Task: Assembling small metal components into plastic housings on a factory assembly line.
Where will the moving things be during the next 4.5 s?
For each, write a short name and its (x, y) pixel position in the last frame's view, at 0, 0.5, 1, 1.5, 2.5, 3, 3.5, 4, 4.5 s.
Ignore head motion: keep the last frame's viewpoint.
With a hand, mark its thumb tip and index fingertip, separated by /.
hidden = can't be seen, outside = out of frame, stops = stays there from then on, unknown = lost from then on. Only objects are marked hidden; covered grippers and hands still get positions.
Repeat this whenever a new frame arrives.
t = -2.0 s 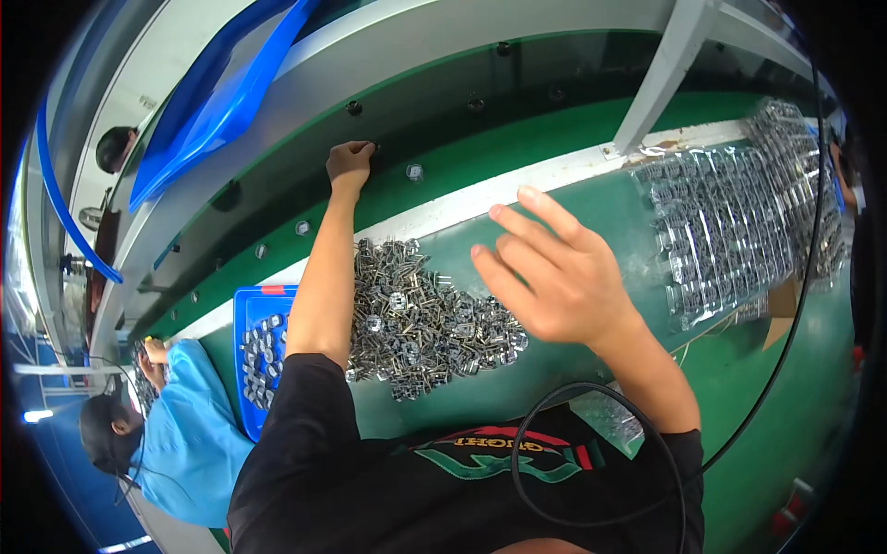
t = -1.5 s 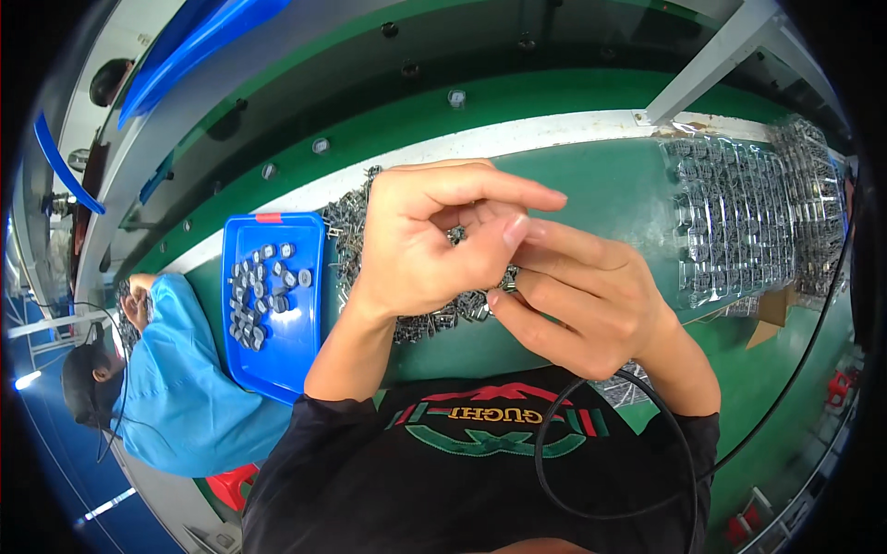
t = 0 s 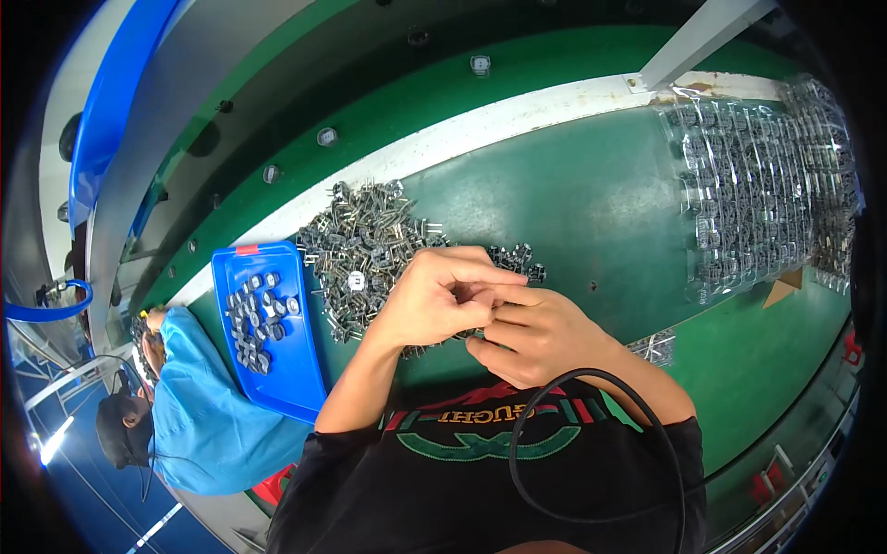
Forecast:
grey plastic housing: (480, 65) (480, 65) (484, 40) (468, 78) (484, 211) (410, 77) (414, 47) hidden hidden
grey plastic housing: (327, 136) (327, 136) (327, 136) (327, 136) (327, 136) (327, 136) (327, 136) (491, 68) (493, 201)
pronged metal insert: hidden hidden (506, 244) (523, 228) (447, 240) (408, 80) hidden hidden hidden
pronged metal insert: hidden hidden hidden hidden hidden hidden (527, 274) (536, 281) (523, 221)
left hand: (481, 300)/(521, 278) (494, 205)/(523, 188) (522, 44)/(508, 34) (502, 92)/(495, 67) (462, 251)/(440, 200) (408, 79)/(410, 62) (442, 53)/(435, 34) (497, 73)/(498, 57) (483, 225)/(488, 173)
right hand: (498, 347)/(485, 337) (524, 301)/(515, 289) (506, 262)/(506, 253) (531, 230)/(534, 224) (461, 232)/(448, 219) (559, 266)/(546, 248) (531, 290)/(533, 281) (544, 272)/(542, 264) (531, 219)/(535, 205)

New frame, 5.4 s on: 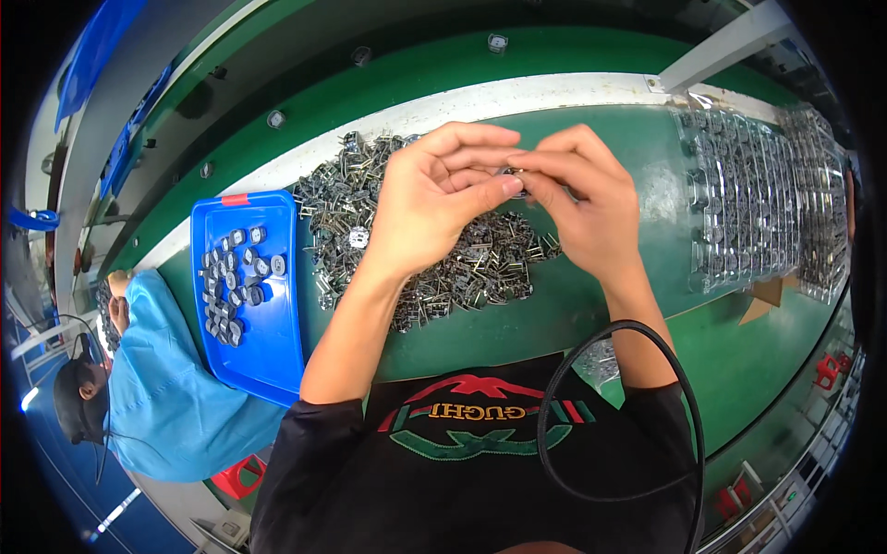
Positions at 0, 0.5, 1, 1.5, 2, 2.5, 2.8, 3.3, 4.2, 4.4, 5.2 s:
grey plastic housing: (511, 177) outside hidden hidden hidden hidden hidden hidden hidden hidden hidden
grey plastic housing: (498, 43) (498, 43) (586, 21) (562, 143) (520, 179) (502, 136) (436, 6) outside hidden hidden hidden
grey plastic housing: (362, 55) (362, 55) (362, 55) (362, 55) (362, 55) (362, 55) (362, 55) (493, 23) (512, 192) (500, 200) (490, 210)
pronged metal insert: (517, 177) (466, 7) hidden hidden hidden hidden hidden hidden hidden hidden hidden
pronged metal insert: hidden (511, 216) (529, 193) (567, 157) (538, 181) (505, 141) hidden hidden hidden hidden hidden
pronged metal insert: hidden hidden hidden hidden hidden hidden (502, 217) (537, 168) (538, 184) (518, 196) (504, 200)
left hand: (514, 187)/(514, 136) (464, 7)/outside (540, 47)/(522, 27) (537, 183)/(544, 138) (535, 206)/(538, 166) (490, 137)/(497, 116) (437, 5)/(430, 2) (506, 26)/(498, 4) (520, 207)/(511, 160) (521, 215)/(495, 169) (525, 228)/(501, 183)
right hand: (526, 176)/(517, 155) (523, 226)/(516, 215) (537, 206)/(539, 192) (567, 157)/(569, 138) (537, 178)/(536, 163) (538, 176)/(517, 149) (521, 223)/(508, 213) (543, 170)/(544, 163) (543, 177)/(552, 165) (525, 191)/(534, 179) (512, 196)/(523, 190)

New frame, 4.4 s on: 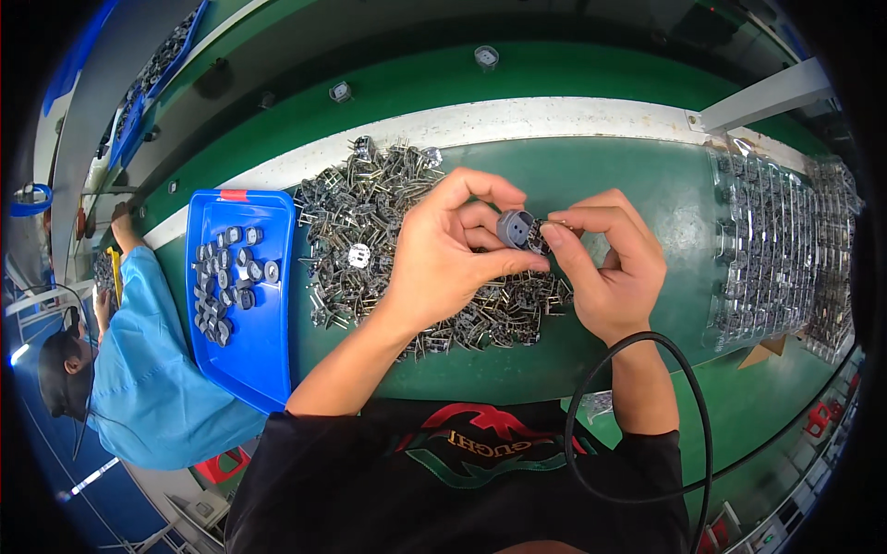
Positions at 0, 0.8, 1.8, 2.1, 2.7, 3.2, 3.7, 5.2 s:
grey plastic housing: (516, 229) (521, 241) outside hidden hidden hidden hidden hidden
grey plastic housing: (485, 57) (485, 57) (485, 57) (485, 57) (561, 52) (408, 205) (406, 217) (368, 60)
pronged metal insert: (539, 237) (523, 240) outside hidden hidden hidden hidden hidden
pronged metal insert: hidden hidden hidden hidden (478, 259) (539, 204) (506, 211) (381, 53)
left hand: (539, 258)/(516, 202) (542, 271)/(521, 219) outside (527, 5)/outside (535, 43)/(536, 42) (413, 217)/(420, 166) (410, 217)/(433, 177) (366, 49)/(374, 38)
right hand: (546, 231)/(560, 220) (533, 236)/(546, 233) (499, 268)/(496, 257) (495, 267)/(501, 263) (493, 261)/(493, 251) (553, 203)/(525, 173) (521, 223)/(499, 202) (512, 194)/(485, 177)

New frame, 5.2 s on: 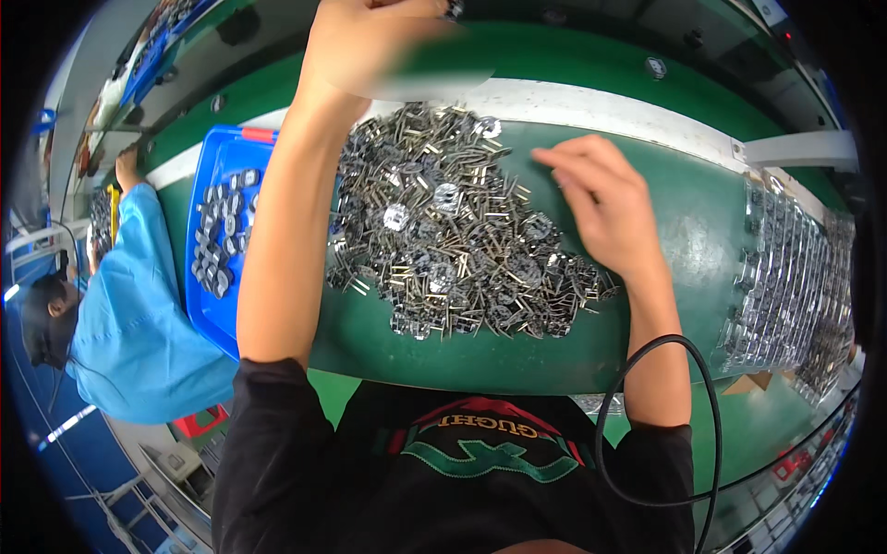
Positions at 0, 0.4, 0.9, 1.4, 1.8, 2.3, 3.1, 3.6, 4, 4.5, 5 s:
grey plastic housing: (656, 66) (656, 66) (672, 66) (636, 45) (507, 161) (544, 205) outside hidden hidden hidden hidden
grey plastic housing: hidden hidden hidden hidden hidden hidden hidden (695, 60) (666, 49) (492, 160) (517, 182)
pronged metal insert: hidden hidden hidden (567, 176) (576, 180) (549, 205) hidden hidden hidden hidden hidden
pronged metal insert: hidden hidden hidden hidden hidden hidden (529, 232) (568, 229) (586, 190) (587, 190) (574, 196)
left hand: outside outside (678, 78)/(664, 53) (640, 48)/(636, 28) (519, 195)/(519, 142) (548, 232)/(556, 181) outside (672, 47)/(682, 32) (665, 68)/(664, 44) (477, 159)/(493, 124) (509, 194)/(521, 147)
right hand: (565, 180)/(543, 157) (552, 186)/(569, 162) (566, 196)/(572, 195) (575, 192)/(573, 182) (586, 184)/(590, 174) (564, 204)/(570, 194) (533, 242)/(537, 227) (562, 246)/(561, 233) (588, 202)/(580, 185) (585, 197)/(588, 159) (576, 205)/(586, 172)

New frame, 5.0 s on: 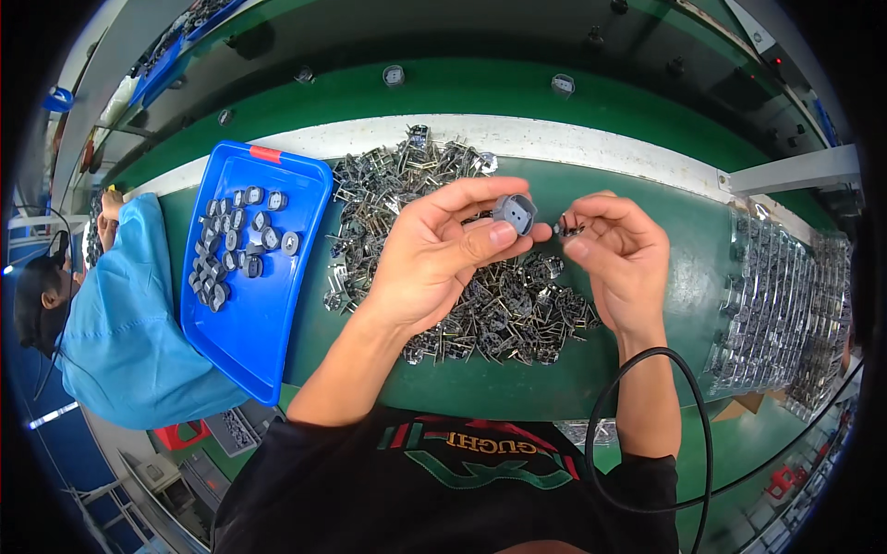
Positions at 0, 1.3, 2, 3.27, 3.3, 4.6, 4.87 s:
grey plastic housing: (514, 215) (543, 248) (529, 27) hidden hidden hidden hidden
grey plastic housing: (563, 84) (563, 84) (563, 84) (484, 176) (485, 180) (529, 230) (524, 218)
pronged metal insert: (565, 229) (549, 248) hidden hidden hidden hidden hidden
pronged metal insert: hidden hidden hidden (577, 199) (575, 199) (537, 233) (530, 219)
left hand: (506, 225)/(518, 182) (534, 273)/(541, 224) (542, 27)/(535, 23) (478, 207)/(478, 153) (483, 212)/(485, 158) (527, 261)/(541, 205) (517, 228)/(530, 190)
right hand: (567, 237)/(577, 206) (555, 245)/(559, 230) (562, 222)/(545, 204) (582, 204)/(578, 187) (582, 204)/(582, 189) (545, 231)/(548, 217) (545, 223)/(543, 202)

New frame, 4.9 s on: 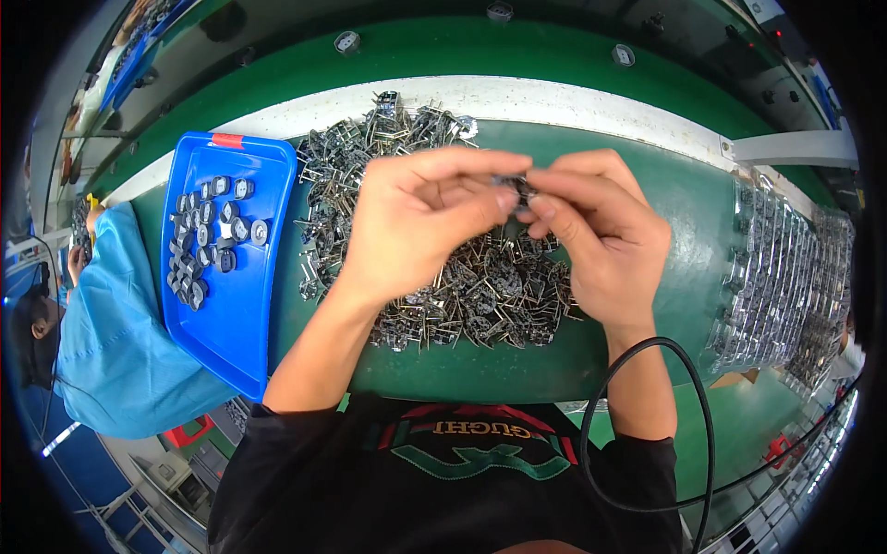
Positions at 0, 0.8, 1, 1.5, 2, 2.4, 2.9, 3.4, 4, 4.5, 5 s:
grey plastic housing: (514, 191) outside outside hidden hidden hidden hidden hidden hidden hidden hidden
grey plastic housing: (624, 55) (624, 55) (643, 74) (571, 134) (597, 162) (594, 121) outside outside hidden hidden hidden
grey plastic housing: (499, 11) (499, 11) (499, 11) (499, 11) (499, 11) (499, 11) (499, 11) (626, 49) (541, 170) (538, 177) (524, 5)
pronged metal insert: hidden (529, 185) (573, 180) (658, 154) (639, 169) (625, 126) outside outside hidden hidden hidden
pronged metal insert: hidden hidden hidden (555, 193) (555, 193) (555, 193) (552, 198) (583, 204) (620, 174) (587, 180) (545, 5)
left hand: (507, 201)/(521, 157) outside (651, 75)/(665, 62) (589, 154)/(599, 112) (602, 192)/(612, 145) (593, 102)/(600, 87) outside (647, 62)/(656, 46) (575, 206)/(574, 147) (567, 211)/(567, 160) outside
right hand: (539, 195)/(536, 171) (531, 199)/(522, 185) (573, 189)/(560, 176) (637, 157)/(648, 141) (632, 160)/(644, 154) (621, 162)/(624, 120) (561, 210)/(546, 207) (578, 194)/(584, 191) (616, 173)/(629, 165) (588, 178)/(602, 176) (558, 229)/(541, 211)

